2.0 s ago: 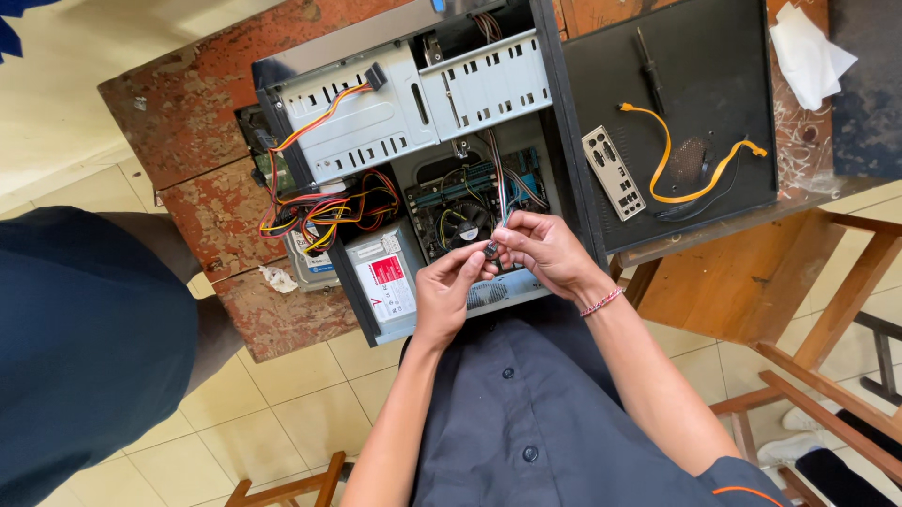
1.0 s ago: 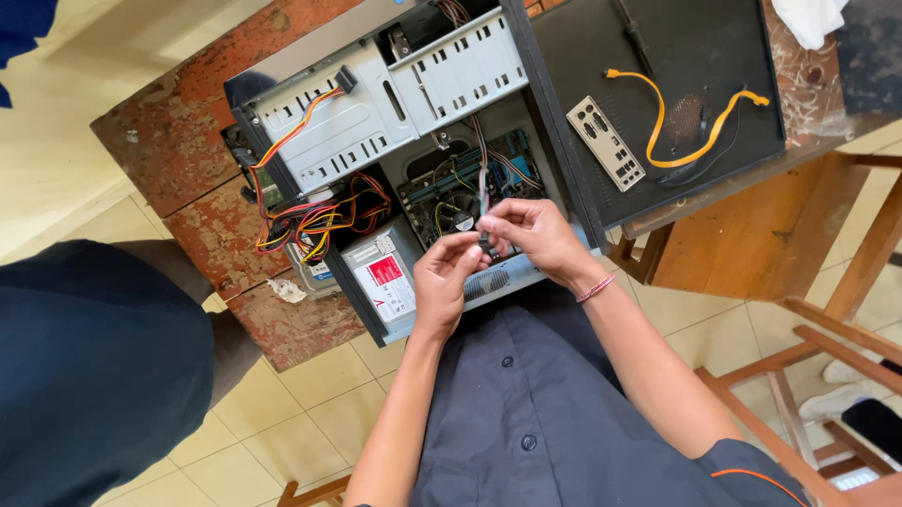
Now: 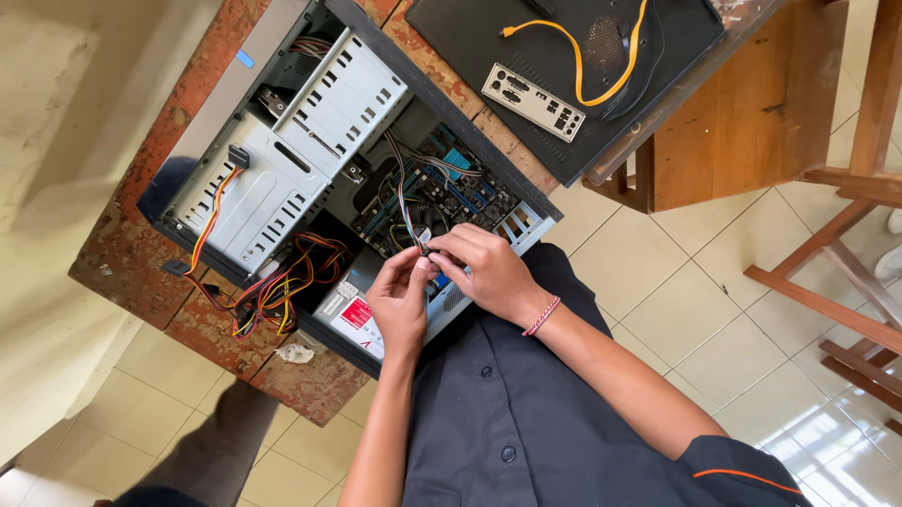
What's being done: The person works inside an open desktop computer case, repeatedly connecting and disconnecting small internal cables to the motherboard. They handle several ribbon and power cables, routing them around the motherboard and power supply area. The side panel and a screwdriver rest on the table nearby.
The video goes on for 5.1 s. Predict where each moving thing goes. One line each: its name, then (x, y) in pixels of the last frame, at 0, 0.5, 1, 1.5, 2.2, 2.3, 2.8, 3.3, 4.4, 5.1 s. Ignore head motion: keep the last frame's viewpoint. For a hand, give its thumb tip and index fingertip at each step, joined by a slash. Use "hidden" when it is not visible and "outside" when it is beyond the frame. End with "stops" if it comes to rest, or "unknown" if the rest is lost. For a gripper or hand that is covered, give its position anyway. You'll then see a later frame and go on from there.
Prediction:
thin multicolored wire bundle with black connectors: (403, 206) (401, 206) (406, 194) (402, 193) (384, 205) (387, 208) (388, 208) (376, 222) (382, 215) (385, 205)
left hand: (425, 260)/(419, 247) (421, 260)/(417, 249) (431, 262)/(425, 252) (420, 234)/(416, 223) (411, 238)/(404, 227) (416, 239)/(408, 226) (417, 241)/(411, 223) (388, 253)/(376, 235) (399, 265)/(387, 240) (400, 279)/(377, 228)
right hand: (432, 252)/(427, 247) (433, 253)/(427, 249) (429, 249)/(426, 245) (430, 243)/(422, 241) (423, 235)/(416, 220) (424, 239)/(420, 219) (410, 247)/(409, 256) (400, 262)/(399, 249) (441, 227)/(433, 221) (447, 216)/(440, 210)

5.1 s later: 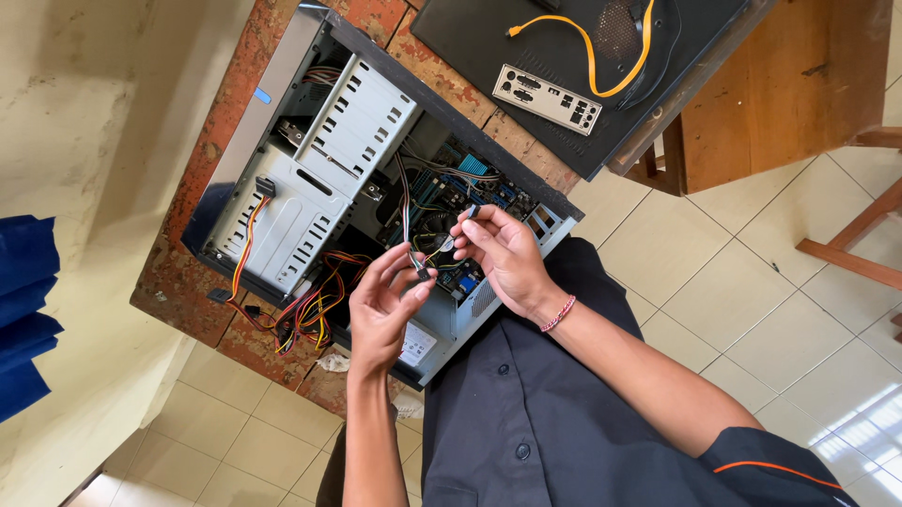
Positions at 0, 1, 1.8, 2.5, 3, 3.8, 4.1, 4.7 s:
thin multicolored wire bundle with black connectors: (406, 218) (416, 217) (392, 229) (402, 244) (404, 236) (400, 236) (397, 235) (412, 220)
left hand: (426, 289)/(400, 241) (423, 272)/(416, 244) (396, 276)/(391, 258) (392, 288)/(389, 260) (401, 286)/(396, 269) (403, 283)/(395, 265) (396, 283)/(389, 264) (436, 252)/(430, 235)
right hand: (467, 224)/(460, 218) (465, 221)/(458, 214) (428, 274)/(425, 264) (426, 314)/(421, 311) (433, 270)/(425, 267) (433, 248)/(431, 236) (435, 266)/(427, 255) (438, 260)/(424, 244)

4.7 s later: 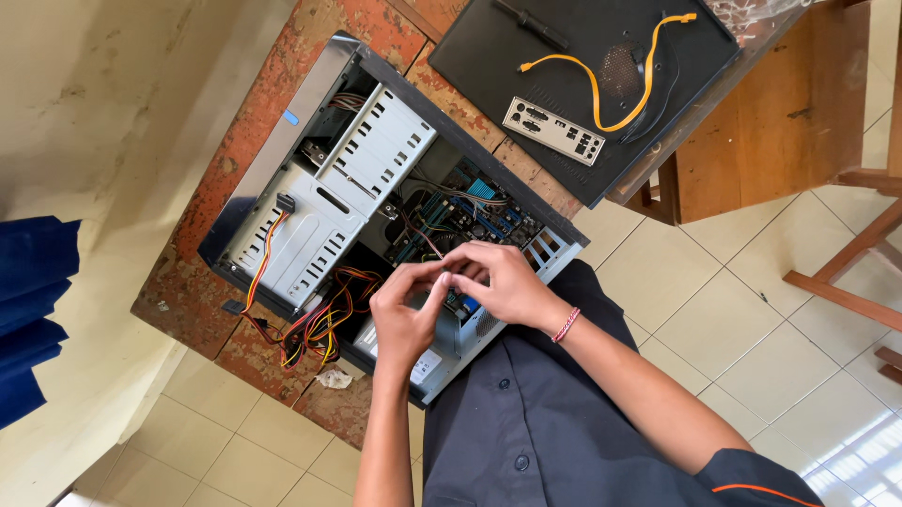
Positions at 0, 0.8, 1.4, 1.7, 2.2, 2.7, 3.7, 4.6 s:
thin multicolored wire bundle with black connectors: (427, 242) (446, 192) (448, 191) (449, 187) (458, 182) (444, 175) (447, 177) (466, 182)
left hand: (449, 273)/(444, 257) (456, 227)/(455, 209) (460, 226)/(468, 214) (459, 206)/(460, 205) (464, 196)/(458, 194) (450, 215)/(457, 196) (461, 210)/(461, 183) (468, 188)/(460, 182)
right hand: (450, 281)/(437, 265) (462, 227)/(456, 214) (470, 222)/(468, 224) (476, 228)/(481, 212) (472, 199)/(466, 190) (481, 184)/(485, 179) stops

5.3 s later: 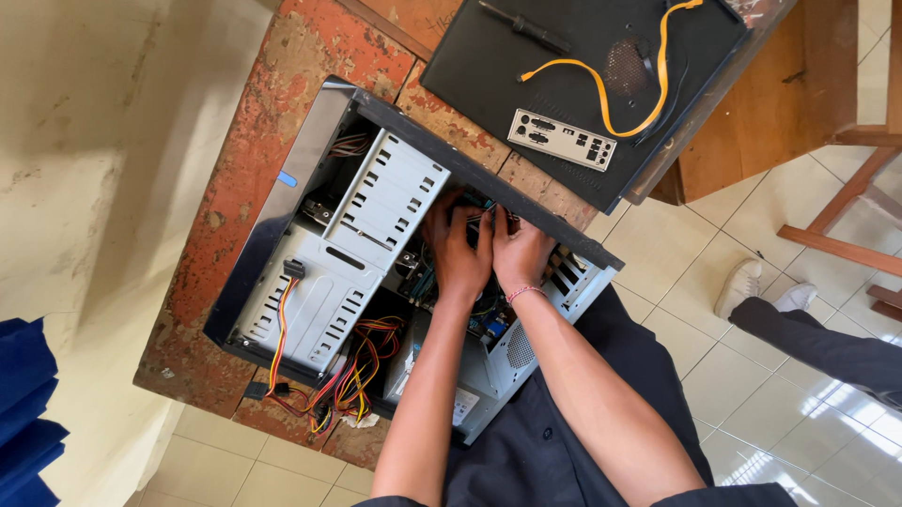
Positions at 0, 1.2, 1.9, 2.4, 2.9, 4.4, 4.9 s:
thin multicolored wire bundle with black connectors: (479, 208) (479, 209) (477, 220) (479, 224) (482, 226) (494, 228) (493, 230)
left hand: (487, 214)/(479, 216) (484, 217)/(481, 215) (483, 297)/(475, 293) (474, 297)/(470, 299) (460, 316)/(451, 320) (473, 300)/(476, 303) (478, 299)/(486, 294)
right hand: (497, 210)/(508, 208) (502, 203)/(510, 199) (496, 300)/(487, 293) (513, 308)/(511, 309) (529, 329)/(512, 321) (533, 310)/(527, 310) (531, 310)/(525, 304)

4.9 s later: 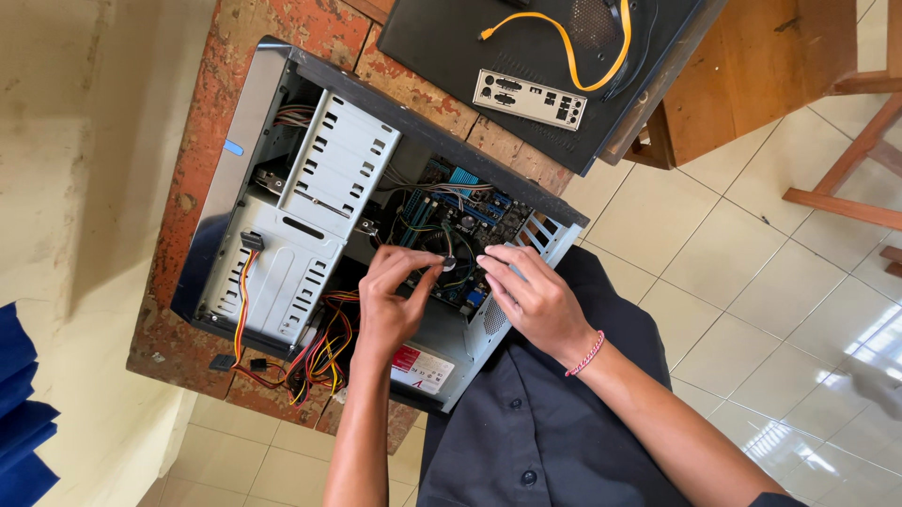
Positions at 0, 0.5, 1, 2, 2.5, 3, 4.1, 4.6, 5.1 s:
left hand: (437, 264)/(443, 258) (439, 266)/(441, 261) (463, 240)/(460, 243) (477, 244)/(480, 237) (511, 214)/(521, 205) (513, 208)/(524, 198) (514, 212)/(505, 225) (509, 216)/(505, 220) (522, 212)/(527, 202)
right hand: (487, 271)/(480, 266) (489, 273)/(482, 269) (476, 252)/(472, 239) (493, 247)/(491, 237) (477, 369)/(476, 367) (490, 360)/(488, 366) (484, 365)/(498, 376) (494, 369)/(500, 371) (493, 379)/(490, 371)

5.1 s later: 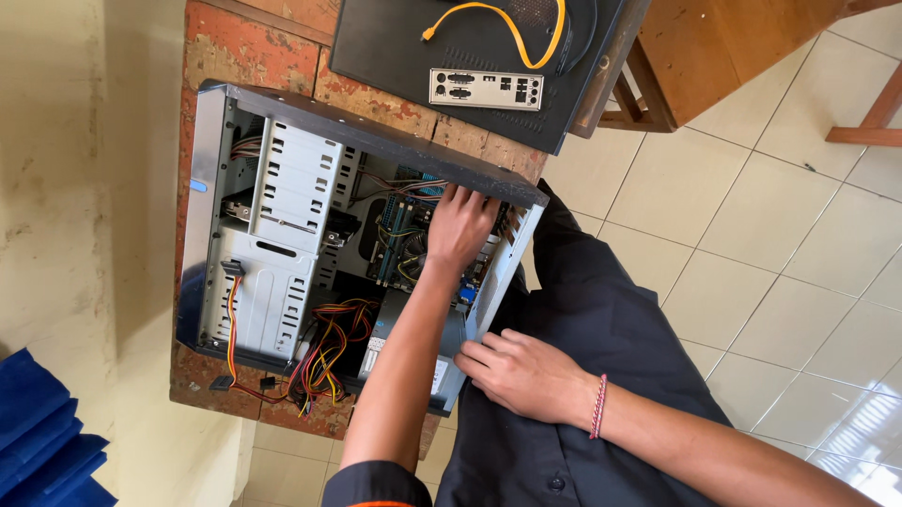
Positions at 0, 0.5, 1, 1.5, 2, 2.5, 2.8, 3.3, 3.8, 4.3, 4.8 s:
thin multicolored wire bundle with black connectors: (416, 186) (427, 192) (428, 190) (426, 190) (433, 190) (432, 191) (434, 191) (433, 191) (425, 193) stops
left hand: (494, 202)/(498, 192) (491, 204)/(473, 215) (492, 197)/(492, 212) (493, 193)/(494, 212) (494, 202)/(490, 211) (495, 198)/(493, 212) (496, 197)/(492, 210) (500, 210)/(499, 205) (494, 211)/(497, 214) (490, 210)/(494, 215) (485, 217)/(482, 215)
right hand: (475, 373)/(473, 365) (471, 370)/(479, 367) (468, 346)/(469, 344) (474, 335)/(480, 341) (470, 334)/(478, 339) (473, 326)/(481, 332) (476, 326)/(484, 331) (484, 333)/(489, 336) (476, 341)/(482, 339) (478, 338)/(483, 338) (501, 312)/(492, 314)

